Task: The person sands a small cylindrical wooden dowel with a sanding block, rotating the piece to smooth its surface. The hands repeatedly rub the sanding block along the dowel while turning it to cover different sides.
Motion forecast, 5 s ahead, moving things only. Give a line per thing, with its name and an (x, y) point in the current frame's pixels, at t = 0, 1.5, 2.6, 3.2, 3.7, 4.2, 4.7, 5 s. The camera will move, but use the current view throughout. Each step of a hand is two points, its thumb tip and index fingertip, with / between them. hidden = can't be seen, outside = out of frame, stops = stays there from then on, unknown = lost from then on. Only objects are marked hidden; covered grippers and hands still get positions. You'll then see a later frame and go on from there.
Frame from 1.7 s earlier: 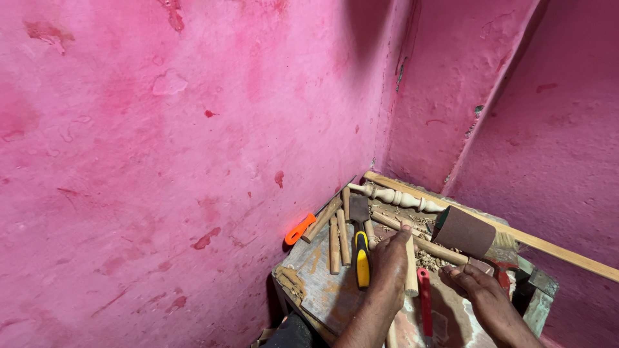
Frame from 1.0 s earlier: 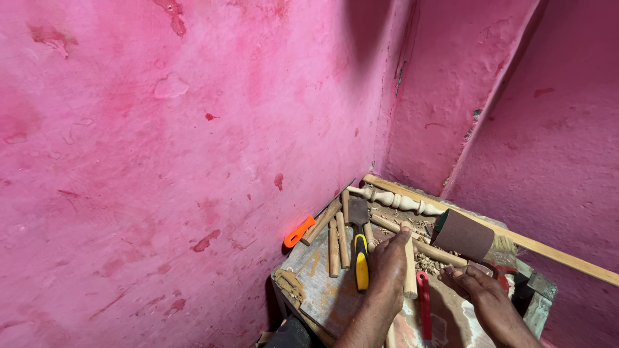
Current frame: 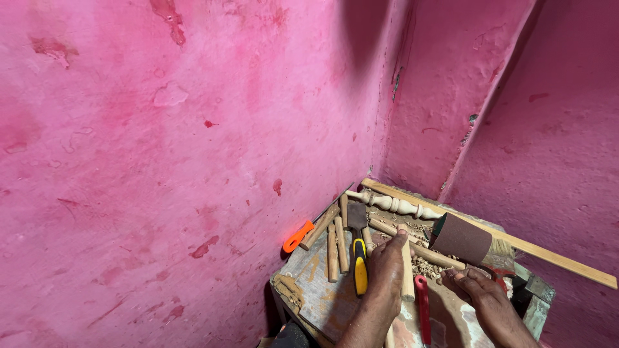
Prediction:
short pale wooden dowel: (406, 263) (405, 261) (406, 261) (405, 262) (406, 262) (405, 261) (389, 246) (401, 258)
left hand: (402, 232)/(410, 242) (402, 231)/(408, 240) (401, 231)/(406, 239) (402, 231)/(405, 238) (401, 231)/(407, 239) (400, 232)/(406, 242) (381, 218)/(389, 229) (397, 225)/(409, 238)
right hand: (465, 275)/(451, 274) (466, 273)/(453, 274) (466, 274)/(452, 273) (467, 273)/(453, 271) (467, 273)/(452, 271) (466, 273)/(453, 273) (464, 248)/(437, 249) (450, 254)/(435, 254)

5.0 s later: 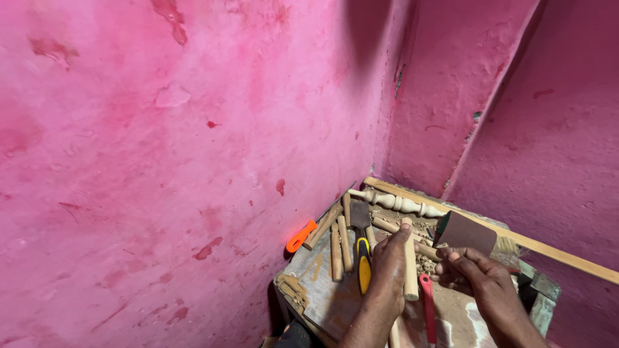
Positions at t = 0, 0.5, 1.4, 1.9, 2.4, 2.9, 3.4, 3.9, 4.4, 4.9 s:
short pale wooden dowel: (409, 259) (437, 273) (443, 274) (435, 273) (438, 268) (436, 272) (429, 270) (431, 269) (438, 267) (439, 278)
small thin sanding/scraping piece: (441, 246) (450, 258) (452, 257) (435, 282) (437, 273) (443, 250) (431, 270) (426, 302) (436, 284) (445, 256)
left hand: (405, 226)/(417, 239) (431, 236)/(440, 257) (439, 238)/(456, 245) (432, 236)/(449, 239) (429, 236)/(446, 237) (432, 238)/(447, 243) (423, 232)/(437, 234) (426, 236)/(438, 236) (431, 238)/(441, 233) (434, 241)/(451, 240)
right hand: (459, 255)/(444, 255) (467, 278)/(461, 259) (460, 268)/(459, 262) (449, 286)/(444, 269) (446, 288)/(439, 270) (454, 273)/(449, 257) (440, 284)/(436, 266) (440, 306)/(436, 286) (446, 296)/(439, 277) (457, 275)/(455, 258)

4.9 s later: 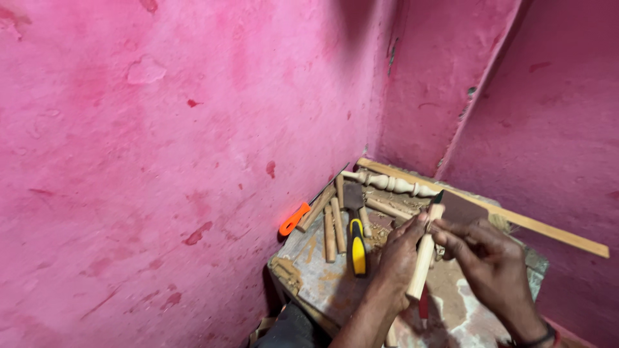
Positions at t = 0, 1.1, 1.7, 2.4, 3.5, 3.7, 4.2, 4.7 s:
short pale wooden dowel: (426, 251) (422, 244) (424, 255) (423, 247) (420, 242) (422, 250) (418, 246) (412, 240)
small thin sanding/scraping piece: (432, 229) (416, 273) (434, 219) (424, 250) (417, 273) (428, 226) (420, 240) (409, 274)
left hand: (421, 215)/(438, 214) (416, 210)/(430, 213) (421, 216)/(438, 219) (416, 213)/(431, 211) (417, 208)/(428, 210) (421, 210)/(433, 214) (411, 209)/(425, 213) (405, 206)/(422, 204)
right hand: (444, 248)/(441, 231) (430, 277)/(427, 262) (444, 239)/(442, 226) (434, 266)/(431, 250) (431, 278)/(429, 260) (438, 247)/(437, 232) (430, 255)/(426, 239) (421, 278)/(419, 259)

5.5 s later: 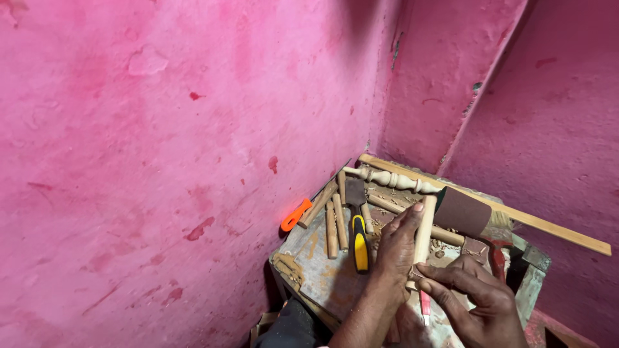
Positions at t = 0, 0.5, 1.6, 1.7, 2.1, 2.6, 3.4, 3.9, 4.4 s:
short pale wooden dowel: (423, 242) (429, 238) (417, 238) (427, 241) (433, 254) (424, 245) (418, 240) (414, 239) (413, 234)
small thin sanding/scraping piece: (418, 274) (430, 248) (414, 271) (430, 244) (443, 226) (427, 256) (419, 250) (412, 270) (421, 261)
left hand: (418, 205)/(429, 204) (418, 205)/(431, 207) (411, 205)/(428, 201) (417, 210)/(434, 207) (429, 214)/(456, 217) (417, 209)/(443, 209) (412, 206)/(434, 207) (407, 209)/(423, 206) (406, 198)/(431, 204)
right hand: (430, 279)/(428, 259) (438, 262)/(435, 247) (422, 270)/(418, 253) (435, 261)/(431, 245) (455, 244)/(452, 231) (438, 271)/(436, 258) (431, 260)/(429, 256) (425, 271)/(419, 257) (435, 283)/(429, 267)

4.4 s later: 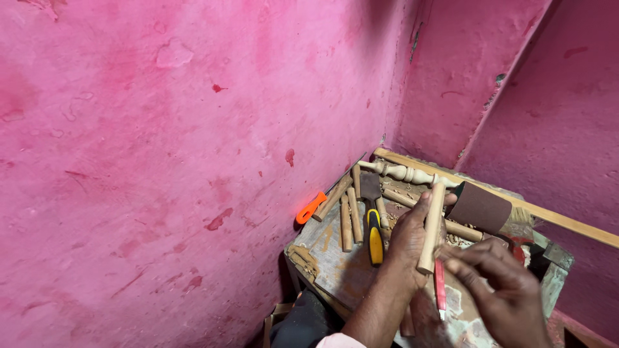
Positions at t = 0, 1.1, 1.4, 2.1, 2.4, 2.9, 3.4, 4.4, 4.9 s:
short pale wooden dowel: (432, 228) (445, 239) (445, 244) (442, 239) (456, 250) (459, 254) (451, 237) (445, 230) (445, 230)
small thin sanding/scraping piece: (441, 256) (444, 246) (451, 241) (440, 257) (468, 220) (470, 227) (452, 237) (442, 257) (442, 260)
left hand: (426, 192)/(452, 198) (448, 206)/(463, 212) (446, 210)/(464, 218) (438, 208)/(456, 208) (454, 218)/(467, 222) (453, 224)/(468, 243) (446, 212)/(454, 215) (442, 204)/(457, 208) (443, 205)/(457, 207)
right hand: (455, 278)/(449, 262) (452, 262)/(447, 245) (461, 256)/(456, 239) (451, 271)/(447, 248) (478, 234)/(477, 219) (478, 241)/(476, 223) (459, 255)/(456, 240) (453, 273)/(452, 255) (457, 270)/(453, 252)

